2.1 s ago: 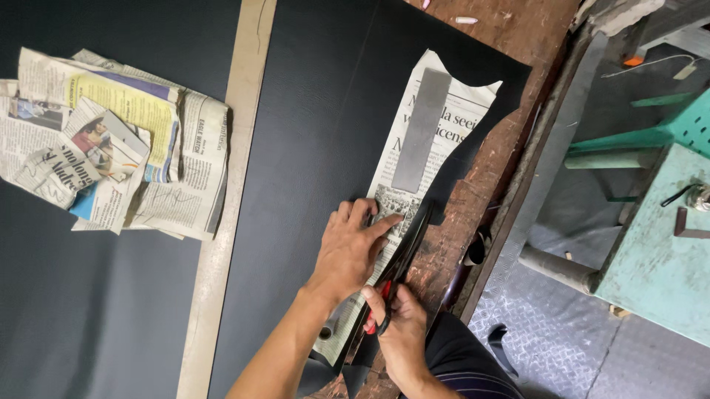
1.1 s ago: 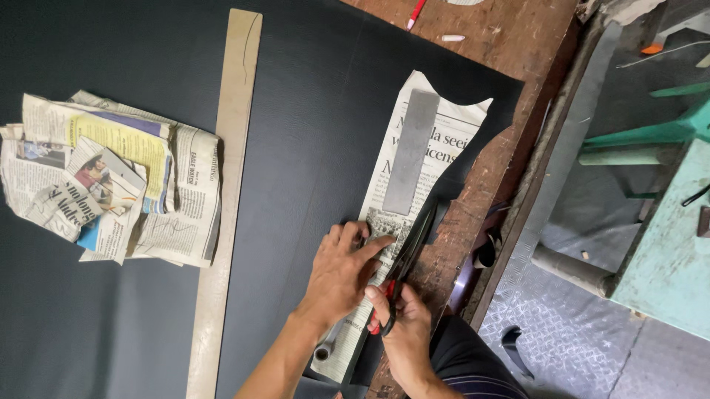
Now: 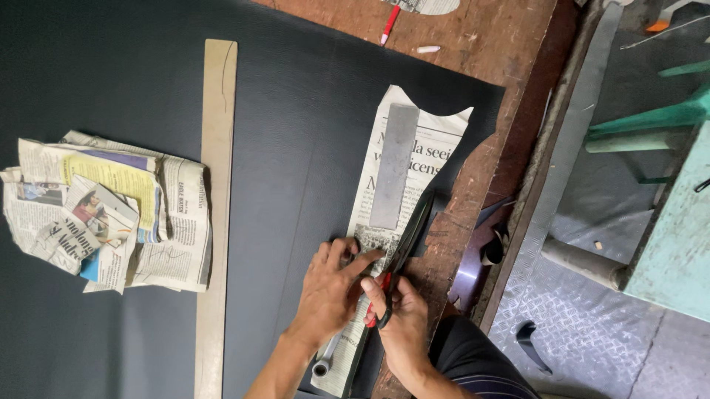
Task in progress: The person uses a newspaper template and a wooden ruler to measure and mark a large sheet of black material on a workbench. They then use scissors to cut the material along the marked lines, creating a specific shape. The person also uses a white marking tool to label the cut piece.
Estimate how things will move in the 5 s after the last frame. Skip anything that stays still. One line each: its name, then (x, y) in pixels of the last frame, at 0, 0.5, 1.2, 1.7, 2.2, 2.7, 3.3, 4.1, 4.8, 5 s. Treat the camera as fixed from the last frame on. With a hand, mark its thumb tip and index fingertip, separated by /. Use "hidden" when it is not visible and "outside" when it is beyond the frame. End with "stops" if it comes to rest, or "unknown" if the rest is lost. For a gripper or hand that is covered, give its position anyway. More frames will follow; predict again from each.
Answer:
red and black scissors: (395, 266) (395, 258) (401, 249) (403, 239) (405, 229) (411, 218) (423, 202) (438, 199) (459, 179) (462, 180)
left hand: (357, 289)/(381, 253) (359, 290)/(380, 253) (359, 213)/(371, 199) (442, 129)/(472, 102) (445, 126)/(476, 97) (444, 124)/(475, 95) (443, 124)/(474, 93) stops
right hand: (367, 284)/(370, 286) (367, 274)/(371, 275) (371, 266)/(375, 268) (367, 258)/(372, 262) (370, 247)/(373, 251) (376, 236)/(378, 243) (390, 218)/(391, 225) (407, 215)/(410, 219) (426, 200)/(430, 205) (429, 201)/(436, 207)

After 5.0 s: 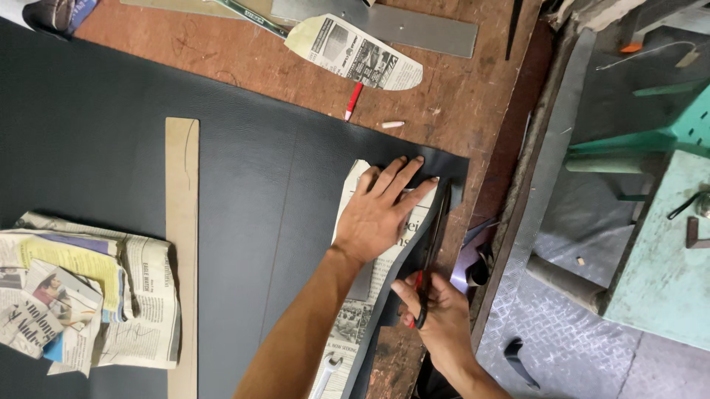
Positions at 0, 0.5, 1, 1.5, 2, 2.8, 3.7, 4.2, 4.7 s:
red and black scissors: (429, 260) (443, 249) (456, 235) (541, 233) (556, 142) (548, 104) (538, 108) (527, 121) (512, 138)
left hand: (410, 207)/(433, 179) (413, 213)/(437, 181) (412, 216)/(438, 183) (421, 225)/(444, 179) (443, 191)/(379, 175) (441, 181)/(380, 176) (452, 176)/(374, 171) stops
right hand: (398, 285)/(405, 286) (411, 278)/(419, 279) (431, 270)/(438, 267) (531, 275)/(538, 261) (599, 165)/(571, 154) (601, 123)/(567, 116) (588, 127)/(570, 112) (585, 138)/(565, 121) (571, 157)/(555, 139)

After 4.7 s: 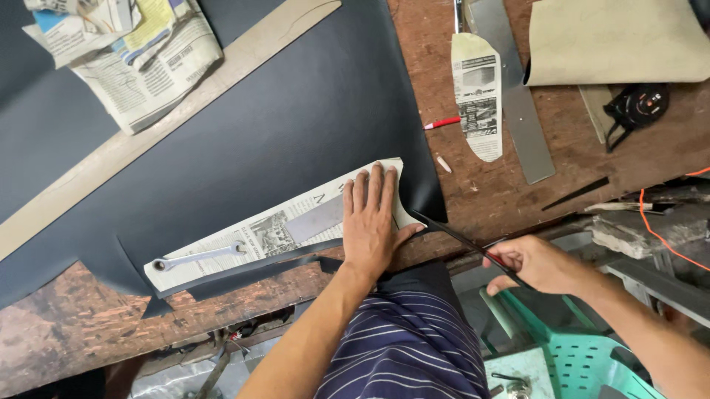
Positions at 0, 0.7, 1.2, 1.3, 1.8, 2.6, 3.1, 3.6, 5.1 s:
red and black scissors: (475, 247) (465, 254) (448, 262) (444, 263) (433, 268) (407, 252) (393, 249) (377, 255) (434, 214)
left hand: (424, 229)/(390, 169) (398, 201)/(397, 163) (379, 197)/(395, 161) (379, 197)/(395, 160) (391, 197)/(396, 157) (389, 197)/(397, 158) (379, 200)/(395, 159) (377, 203)/(393, 160) (384, 213)/(395, 169)
right hand: (488, 294)/(492, 275) (472, 300)/(475, 282) (445, 307)/(448, 288) (439, 306)/(443, 290) (420, 302)/(424, 289) (382, 281)/(389, 271) (366, 264)/(373, 259) (355, 253)/(360, 252) (422, 253)/(432, 243)

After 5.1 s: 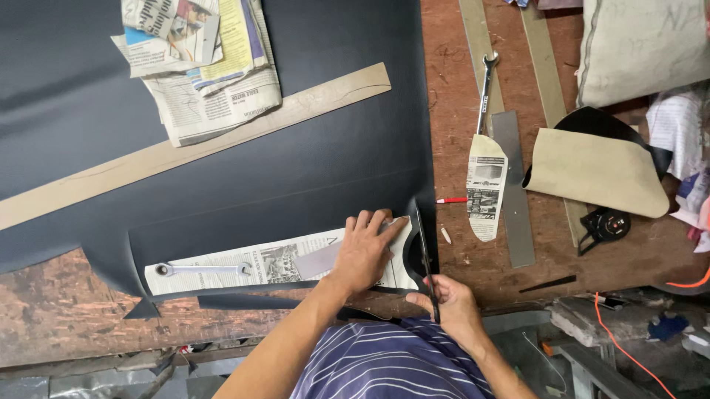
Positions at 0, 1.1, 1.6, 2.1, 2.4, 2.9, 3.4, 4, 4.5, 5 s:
red and black scissors: (426, 264) (432, 238) (448, 222) (462, 208) (471, 200) (472, 200) (474, 198) (459, 200) (426, 206) (391, 212)
left hand: (386, 255)/(406, 218) (400, 250)/(405, 219) (239, 135)/(190, 123) (227, 148)/(185, 135) (377, 256)/(362, 240) (404, 258)/(395, 237) stops
right hand: (410, 298)/(419, 290) (419, 267)/(426, 266) unknown

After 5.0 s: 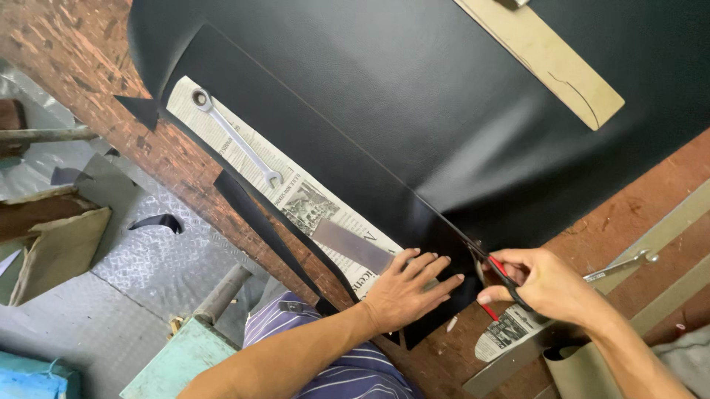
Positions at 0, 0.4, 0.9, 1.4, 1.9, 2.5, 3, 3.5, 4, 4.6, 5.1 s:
red and black scissors: (477, 249) (453, 228) (423, 204) (368, 160) (323, 116) (313, 102) (299, 99) (260, 77) (253, 72) (170, 18) (226, 127)
rounded black leather scrap: (159, 47) (159, 47) (159, 47) (159, 47) (159, 47) (159, 47) (159, 47) (159, 47) (159, 47) (159, 47) (175, 33)
left hand: (448, 300)/(462, 277) (444, 300)/(456, 280) (436, 295)/(457, 275) (430, 290)/(455, 268) (429, 277)/(448, 254) (316, 210)/(317, 200) (235, 119)/(229, 89) (231, 121)/(222, 90) (227, 126)/(217, 94) (219, 130)/(208, 95) (164, 25)/outside
right hand: (478, 298)/(493, 282) (455, 274)/(468, 258) (422, 244)/(432, 230) (374, 206)/(388, 196) (328, 164)/(342, 153) (307, 143)/(332, 131) (291, 139)/(321, 131) (254, 121)/(283, 114) (256, 115)/(279, 105) (191, 64)/(216, 55) (222, 174)/(229, 167)

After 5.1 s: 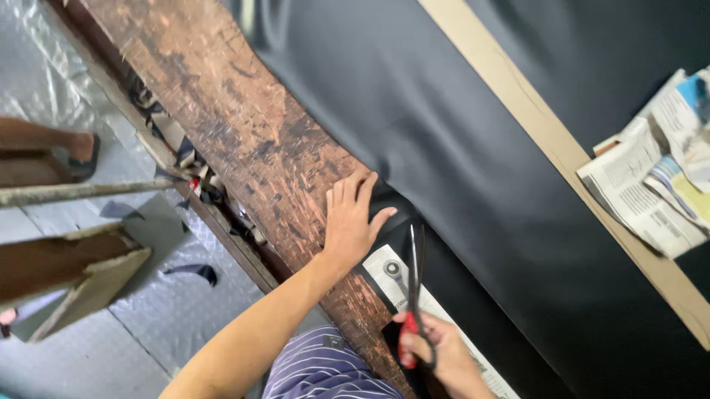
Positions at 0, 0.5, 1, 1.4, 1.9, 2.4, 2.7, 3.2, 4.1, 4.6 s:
red and black scissors: (414, 297) (393, 279) (386, 268) (428, 316) outside outside outside outside outside outside
silver ratchet wrench: (401, 284) (401, 284) (401, 284) (401, 284) (401, 284) (401, 284) (401, 284) (393, 263) outside outside
rounded black leather scrap: (383, 206) (388, 211) (387, 212) (281, 199) hidden hidden hidden hidden hidden hidden
narrow black leather strip: (397, 346) (397, 346) (397, 346) (397, 346) (397, 346) (331, 303) hidden hidden hidden hidden
left hand: (392, 210)/(374, 178) (399, 198)/(397, 186) (399, 196)/(398, 180) (283, 181)/(257, 153) (434, 335)/(451, 317) (345, 327)/(351, 303) (406, 296)/(387, 263) (404, 261)/(383, 227) outside outside
right hand: (401, 337)/(395, 323) (357, 300)/(360, 292) (350, 282)/(350, 285) (392, 333)/(404, 324) outside outside outside outside outside outside

